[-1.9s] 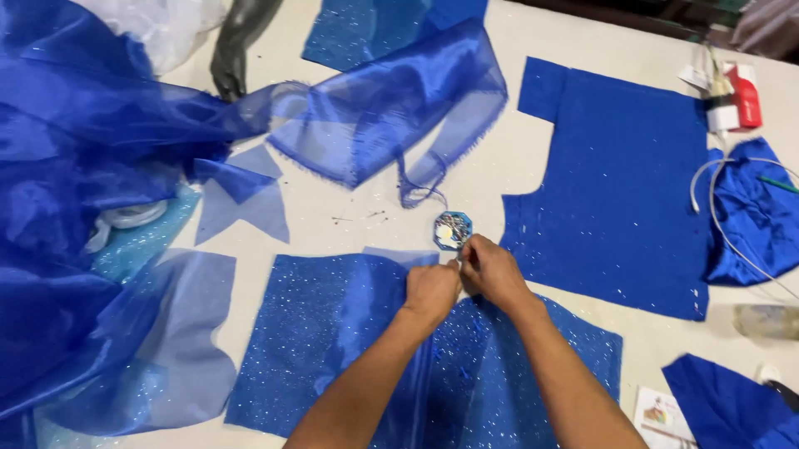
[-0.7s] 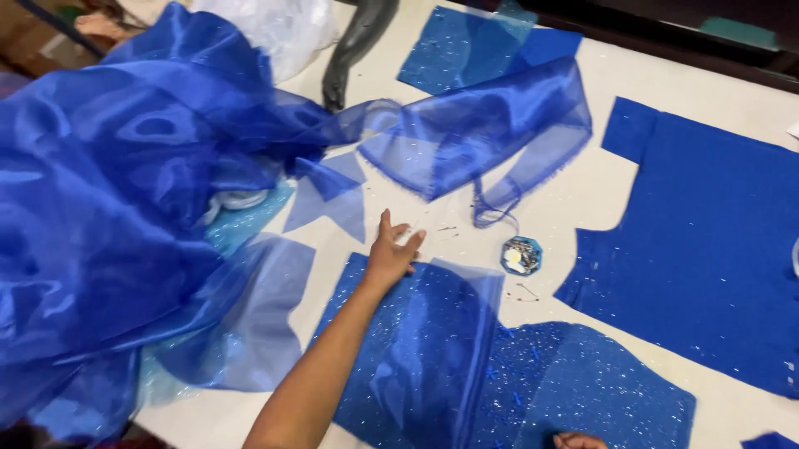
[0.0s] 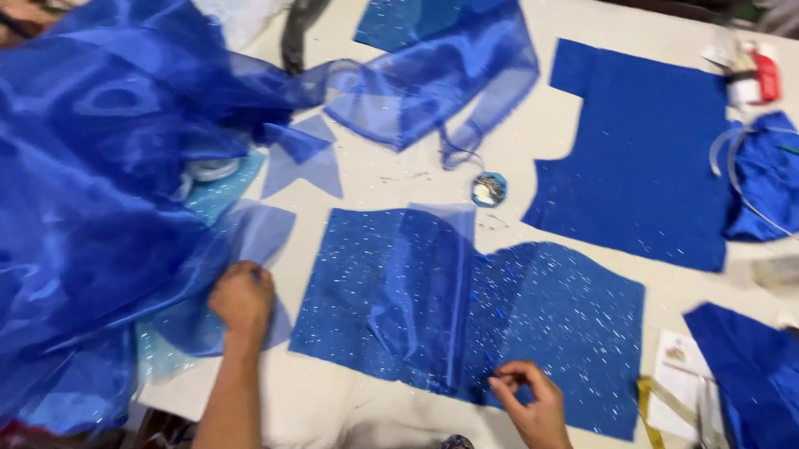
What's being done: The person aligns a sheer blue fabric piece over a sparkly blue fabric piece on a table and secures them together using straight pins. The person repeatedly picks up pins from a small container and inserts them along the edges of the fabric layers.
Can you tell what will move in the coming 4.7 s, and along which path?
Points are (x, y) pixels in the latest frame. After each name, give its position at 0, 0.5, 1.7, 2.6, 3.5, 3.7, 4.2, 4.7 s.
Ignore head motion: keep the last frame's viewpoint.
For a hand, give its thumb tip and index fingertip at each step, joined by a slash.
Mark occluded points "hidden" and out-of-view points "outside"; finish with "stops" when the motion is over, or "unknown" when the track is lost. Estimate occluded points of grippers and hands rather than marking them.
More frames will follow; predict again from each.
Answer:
sheer blue fabric panel: (237, 281) (349, 297) (412, 324) (568, 318) (484, 296) (479, 295) (479, 291) (465, 298)
left hand: (260, 274)/(259, 272) (400, 348)/(401, 345) (360, 346)/(339, 340) (518, 299)/(527, 290) (454, 234)/(455, 232) (446, 258)/(435, 263) (412, 314)/(404, 295) (384, 327)/(382, 306)
right hand: (492, 383)/(498, 372) (543, 397)/(488, 350) (460, 385)/(453, 363) (484, 361)/(495, 316) (544, 343)/(551, 337) (545, 353)/(552, 352) (523, 381)/(535, 376) (492, 396)/(510, 400)

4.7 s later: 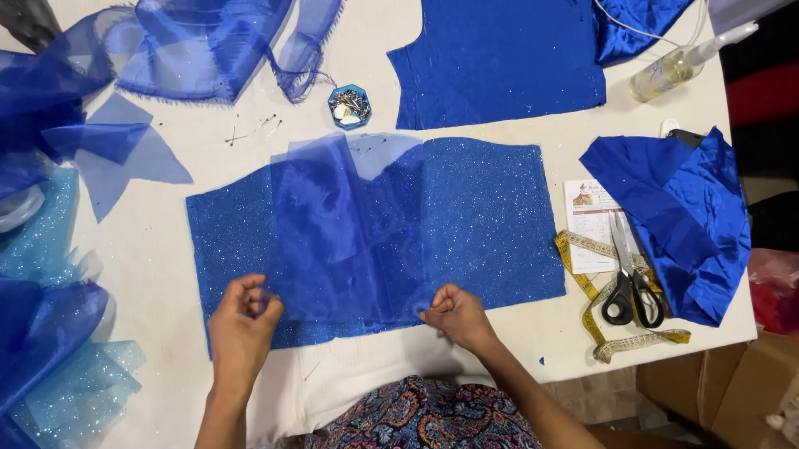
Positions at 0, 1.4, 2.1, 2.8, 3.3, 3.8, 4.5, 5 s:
left hand: (273, 301)/(265, 280) (403, 324)/(410, 320) (402, 329)/(419, 320) (402, 339)/(421, 322) (415, 321)/(418, 320) (411, 320)/(421, 320) (405, 326)/(422, 322) (414, 317)/(421, 318)
right hand: (421, 314)/(437, 310) (425, 300)/(437, 297) (423, 301)/(433, 300) (419, 150)/(421, 137) (395, 140)/(399, 137) (405, 132)/(409, 131) (402, 143)/(409, 136) (402, 142)/(408, 135)

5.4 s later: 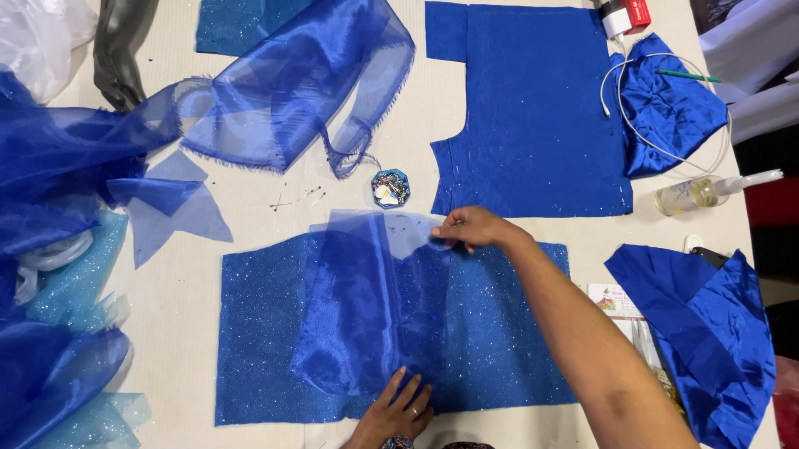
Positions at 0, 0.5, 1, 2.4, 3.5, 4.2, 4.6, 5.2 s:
straight pin: hidden hidden hidden hidden hidden hidden (389, 170) (502, 415)
left hand: (432, 405)/(433, 409) (431, 407)/(434, 408) (430, 406)/(435, 408) (426, 405)/(436, 408) (414, 418)/(431, 406) (409, 415)/(432, 404) (416, 414)/(433, 406) (400, 426)/(432, 406)
right hand: (433, 234)/(444, 236) (444, 250)/(455, 251) (451, 240)/(459, 244) (438, 206)/(437, 208) (394, 181)/(394, 184) (400, 184)/(395, 183) (395, 171)/(388, 167) (509, 419)/(506, 416)

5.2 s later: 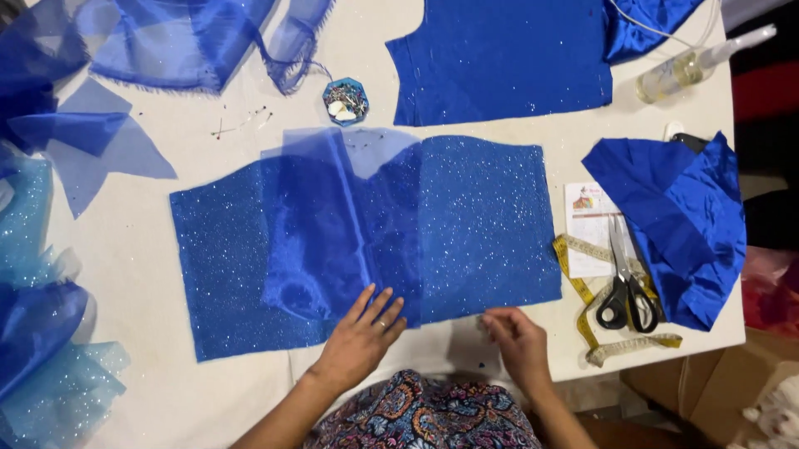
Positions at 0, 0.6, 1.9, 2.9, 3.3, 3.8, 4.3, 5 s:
straight pin: (481, 321) (469, 343) (421, 325) (416, 321) stops
left hand: (380, 342)/(410, 320) (391, 338)/(410, 323) (403, 344)/(414, 327) (396, 350)/(413, 325) stops
right hand: (487, 324)/(485, 322) (480, 346)/(478, 351) (434, 322)/(428, 322) (428, 319)/(423, 321) (425, 317)/(422, 321) (429, 317)/(425, 326) (426, 317)/(421, 323) (421, 321)/(425, 324)

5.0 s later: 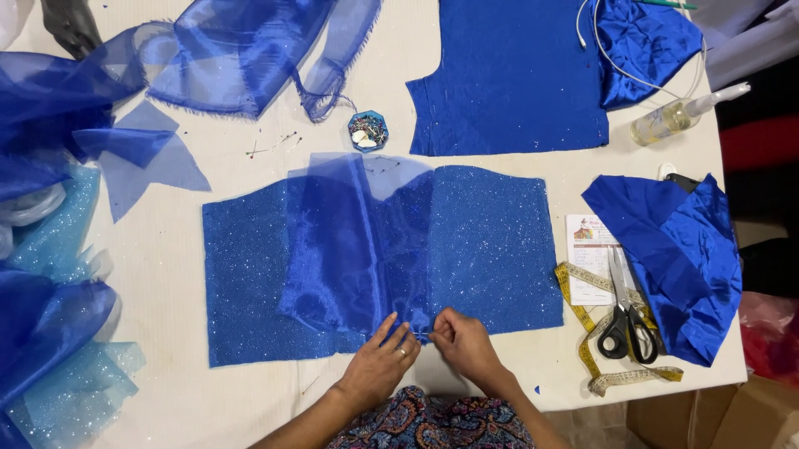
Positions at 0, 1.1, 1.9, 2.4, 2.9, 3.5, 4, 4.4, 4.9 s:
left hand: (400, 368)/(421, 342) (424, 318)/(419, 242) (428, 297)/(424, 227) (435, 321)/(437, 259) (438, 310)/(441, 283) (431, 303)/(437, 282) (436, 316)/(434, 288) (431, 338)/(428, 281) (421, 332)/(416, 271)
right hand: (431, 336)/(435, 339) (430, 265)/(434, 239) (417, 168)/(417, 150) (377, 127)/(378, 130) (375, 128)/(378, 128) (367, 125)/(369, 127) (375, 107)/(374, 107) (373, 102)/(373, 101) (379, 97)/(378, 97)

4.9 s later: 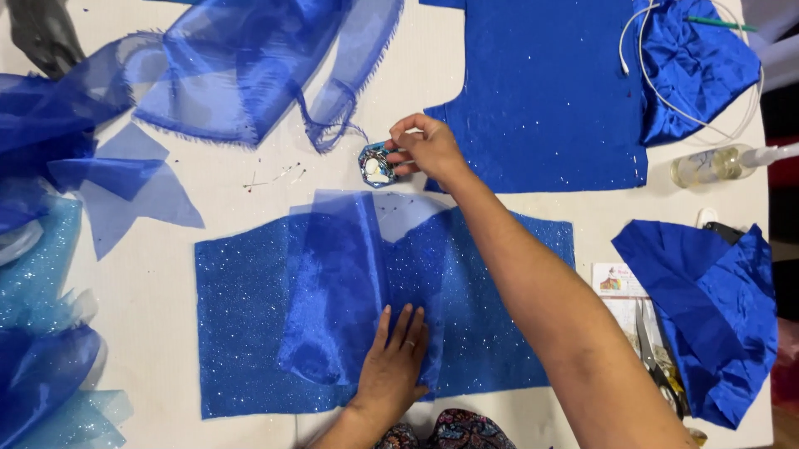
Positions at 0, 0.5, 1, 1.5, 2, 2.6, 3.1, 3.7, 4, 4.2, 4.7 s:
straight pin: (392, 136) (488, 225) (469, 379) (457, 281) (468, 216) (460, 216) stops
left hand: (429, 392)/(427, 325) (428, 402)/(428, 338) (423, 407)/(418, 386) (435, 395)/(434, 345) (436, 372)/(439, 321) (455, 280)/(452, 239) (457, 274)/(452, 232) stops
right hand: (394, 134)/(393, 135) (493, 231)/(490, 224) (476, 386)/(468, 379) (463, 287)/(460, 286) (473, 222)/(471, 219) (472, 219)/(466, 217) stops

